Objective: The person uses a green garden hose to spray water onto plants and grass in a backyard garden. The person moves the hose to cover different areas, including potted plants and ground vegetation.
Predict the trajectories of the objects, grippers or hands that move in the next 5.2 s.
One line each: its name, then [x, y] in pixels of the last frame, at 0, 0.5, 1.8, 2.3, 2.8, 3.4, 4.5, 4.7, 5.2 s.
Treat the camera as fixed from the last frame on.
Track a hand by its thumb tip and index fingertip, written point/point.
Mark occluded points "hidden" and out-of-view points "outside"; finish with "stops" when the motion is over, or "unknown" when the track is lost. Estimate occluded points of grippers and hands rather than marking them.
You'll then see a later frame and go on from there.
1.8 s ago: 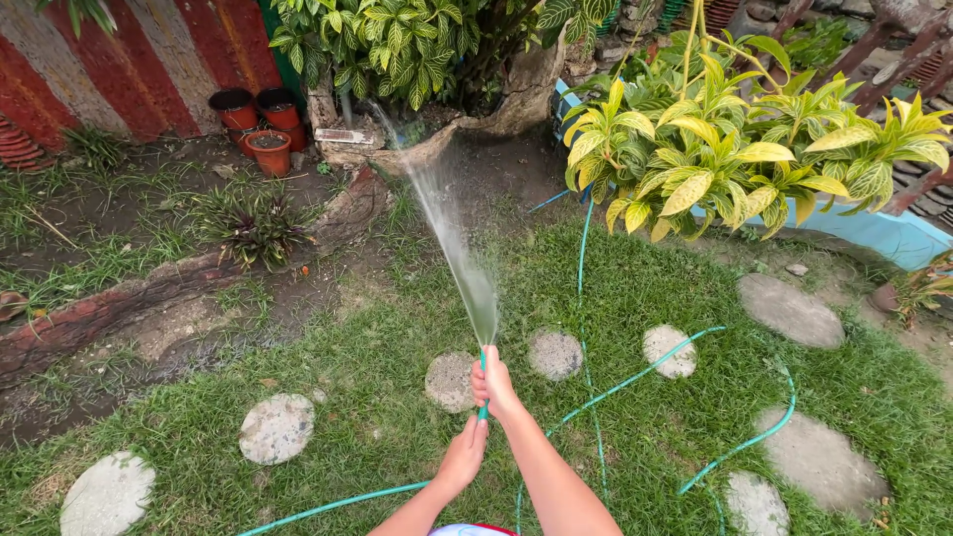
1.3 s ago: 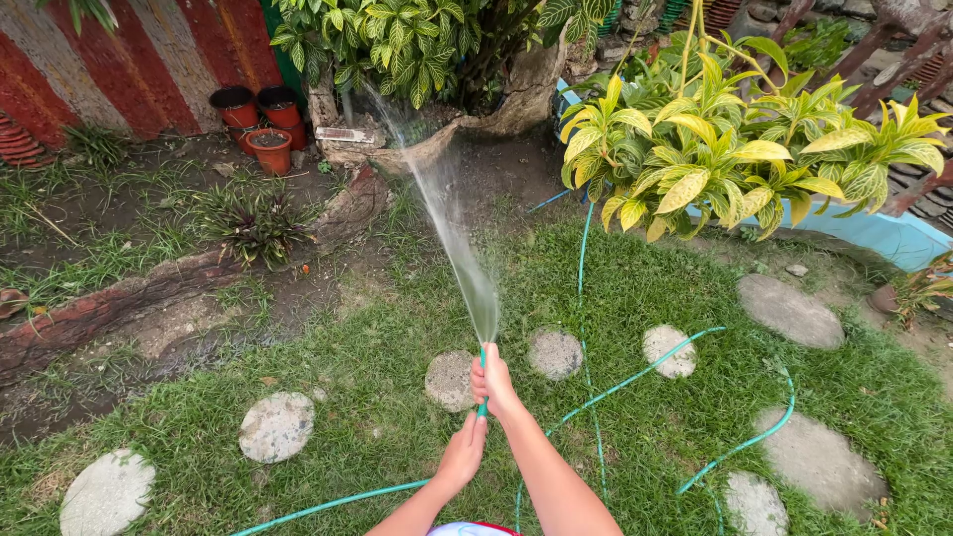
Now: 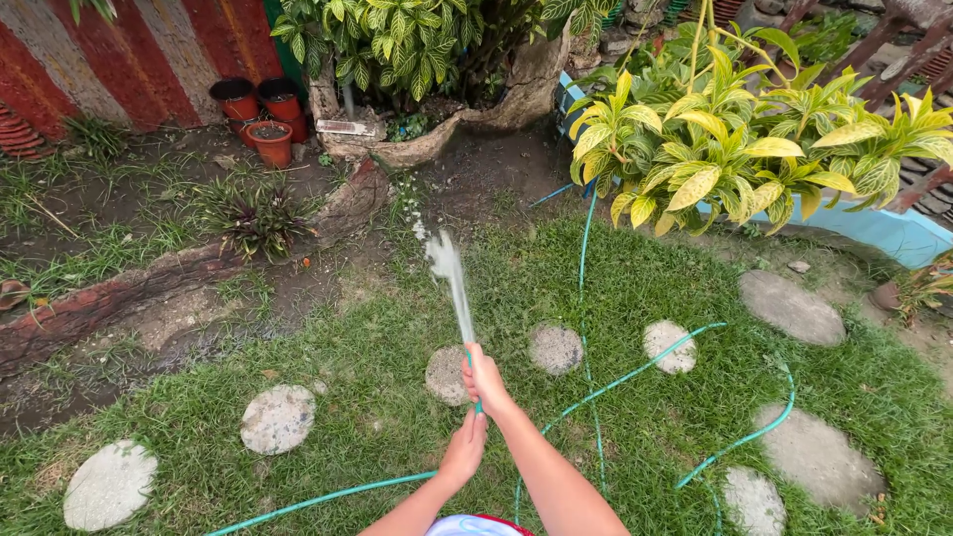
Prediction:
green garden hose: [478, 408] [477, 410] [474, 409] [475, 408] [476, 406] [482, 402] [491, 393] stops
left hand: [480, 415]/[487, 425] [479, 417]/[487, 430] [476, 416]/[485, 427] [477, 415]/[485, 421] [479, 415]/[486, 422] [483, 412]/[489, 417] [493, 401]/[497, 413] stops
right hand: [472, 344]/[469, 371] [469, 346]/[468, 375] [461, 348]/[461, 375] [463, 347]/[463, 375] [466, 346]/[466, 373] [474, 340]/[473, 369] [493, 329]/[488, 359] stops

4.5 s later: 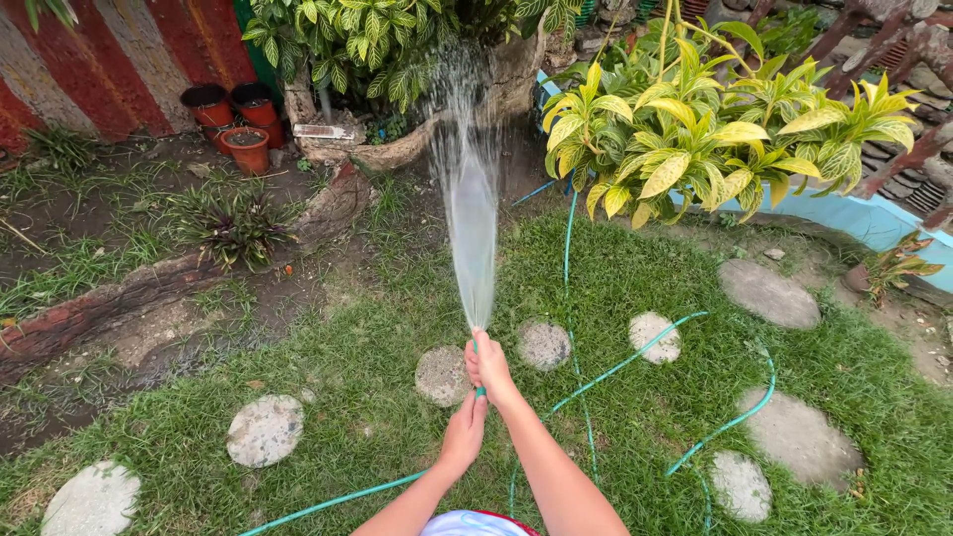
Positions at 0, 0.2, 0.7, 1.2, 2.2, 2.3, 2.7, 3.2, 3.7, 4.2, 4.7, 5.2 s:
green garden hose: [479, 392] [480, 388] [481, 385] [481, 380] [481, 372] [480, 373] [483, 370] stops
left hand: [482, 399]/[487, 411] [483, 398]/[485, 407] [483, 393]/[486, 403] [484, 390]/[487, 399] [483, 382]/[486, 391] [482, 382]/[485, 392] [485, 378]/[490, 390] stops
right hand: [479, 328]/[475, 358] [480, 327]/[477, 355] [480, 322]/[478, 353] [482, 319]/[479, 348] [482, 309]/[479, 340] [482, 310]/[480, 340] [488, 305]/[484, 336] [492, 302]/[487, 334] [492, 299]/[489, 332] [496, 299]/[492, 330] [495, 302]/[491, 334] [495, 307]/[491, 338]

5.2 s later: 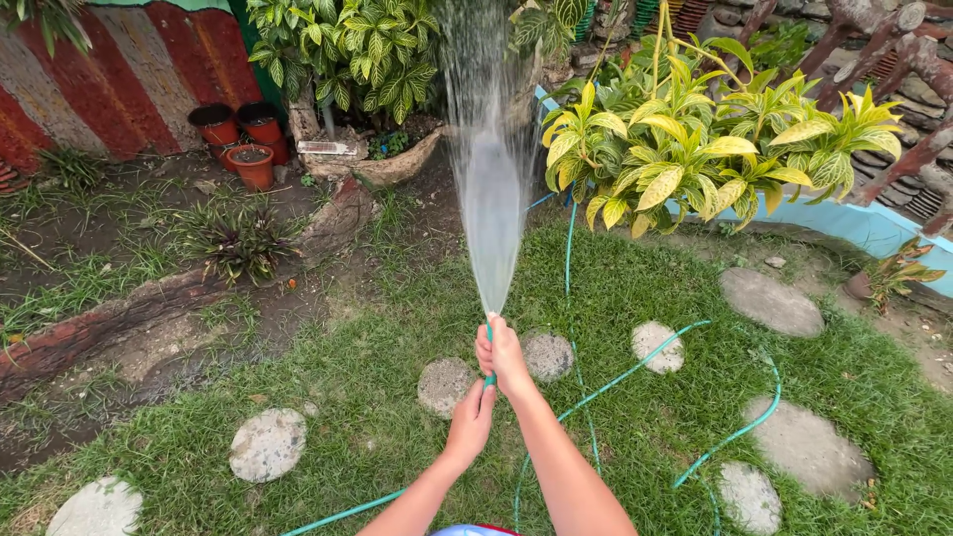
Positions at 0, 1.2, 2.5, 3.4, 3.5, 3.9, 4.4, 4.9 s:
green garden hose: [490, 380] [477, 387] [466, 394] [474, 404] stops
left hand: [491, 390]/[494, 402] [480, 396]/[488, 398] [470, 402]/[480, 407] [476, 413]/[484, 429] [476, 413]/[484, 430] stops
right hand: [494, 317]/[490, 347] [466, 325]/[467, 355] [460, 329]/[458, 357] [476, 335]/[472, 366] [474, 335]/[470, 366] [476, 340]/[470, 370] stops

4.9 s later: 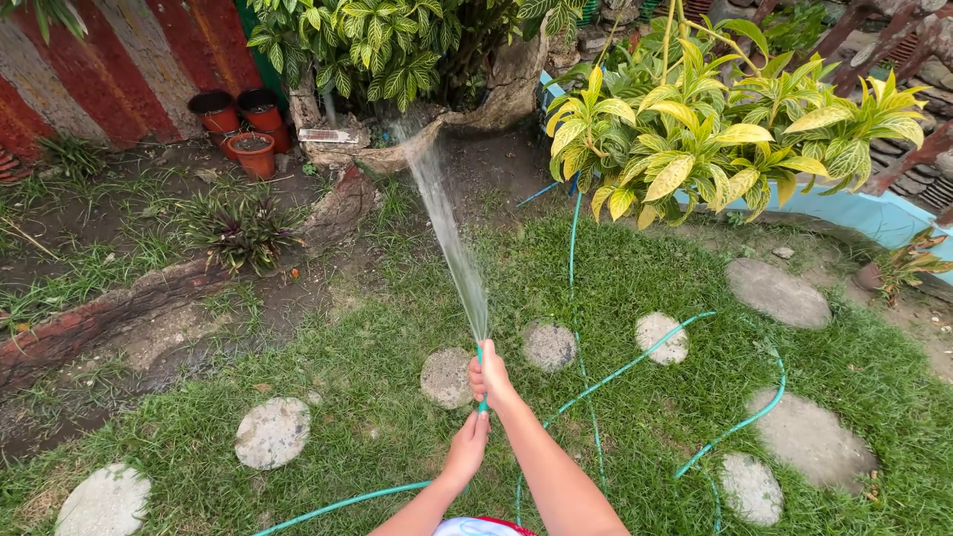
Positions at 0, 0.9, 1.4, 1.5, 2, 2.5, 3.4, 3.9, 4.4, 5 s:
green garden hose: [482, 405] [497, 403] stops
right hand: [486, 340]/[480, 366] [507, 338]/[499, 363] [517, 338]/[507, 364] stops

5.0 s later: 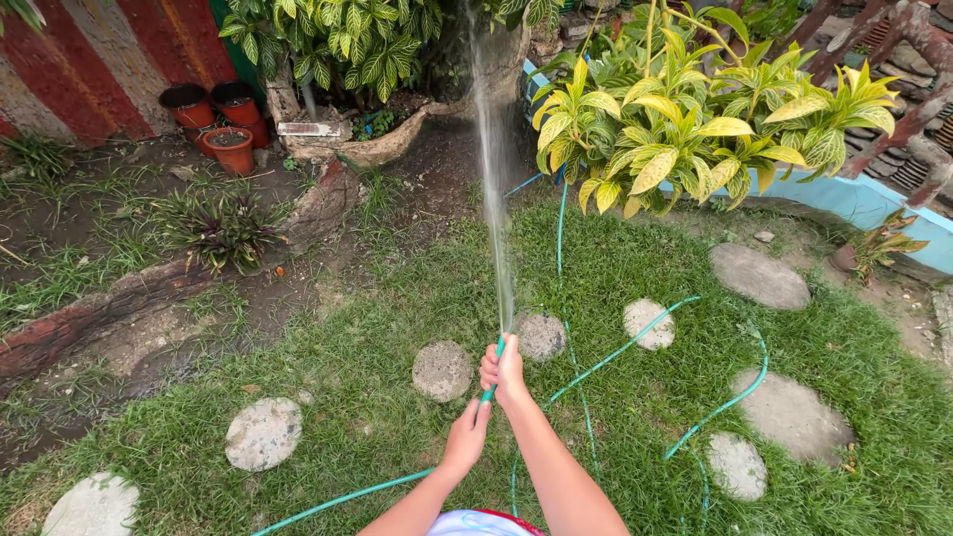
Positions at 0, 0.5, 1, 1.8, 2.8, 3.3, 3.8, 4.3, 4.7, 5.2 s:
green garden hose: [487, 395] [487, 394] [486, 393] [486, 396] [489, 403] [490, 403] [482, 403] [467, 405] [454, 406] [446, 407]
left hand: [486, 406]/[487, 419] [485, 404]/[487, 420] [485, 403]/[488, 418] [484, 406]/[486, 421] [486, 414]/[488, 429] [488, 414]/[489, 429] [480, 412]/[483, 430] [465, 416]/[470, 430] [453, 417]/[459, 432] [446, 416]/[452, 430]
right hand: [508, 333]/[499, 359] [506, 332]/[498, 358] [505, 332]/[496, 358] [504, 334]/[495, 361] [508, 341]/[498, 367] [510, 342]/[500, 366] [498, 339]/[490, 365] [476, 340]/[471, 367] [461, 340]/[456, 368] [449, 341]/[445, 368]

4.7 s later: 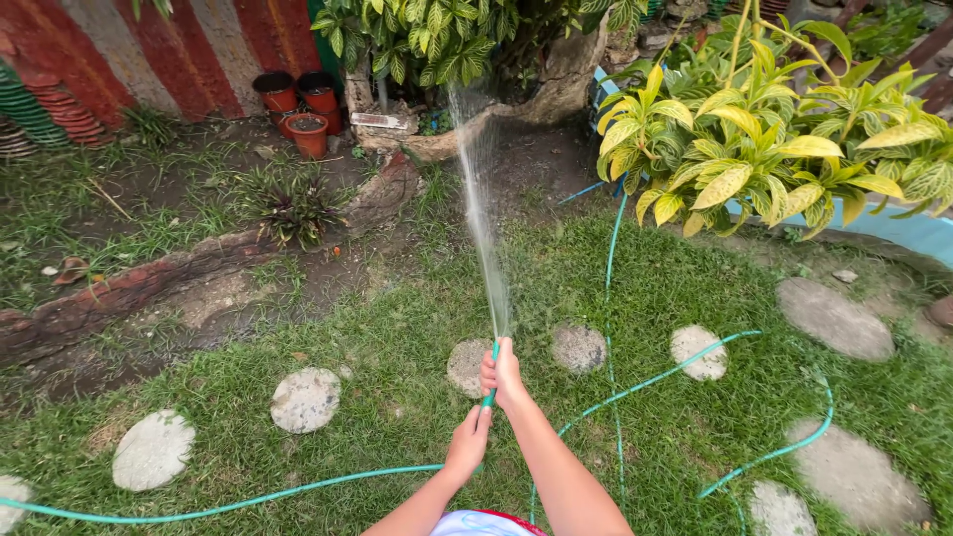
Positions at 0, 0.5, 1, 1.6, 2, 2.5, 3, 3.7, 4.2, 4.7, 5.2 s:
green garden hose: [488, 400] [480, 400] [482, 396] [494, 400] [502, 401] [515, 404] [526, 401] [524, 400] stops
left hand: [486, 411]/[489, 427] [479, 409]/[483, 424] [481, 405]/[488, 419] [493, 410]/[497, 426] [501, 412]/[505, 428] [513, 415]/[516, 430] stops
right hand: [502, 337]/[495, 363] [491, 335]/[484, 362] [489, 332]/[482, 359] [504, 337]/[497, 362] [515, 338]/[507, 363] [534, 342]/[523, 368] [553, 341]/[539, 366] [552, 341]/[538, 367] [551, 343]/[538, 367] [542, 344]/[529, 371] [535, 343]/[524, 370]

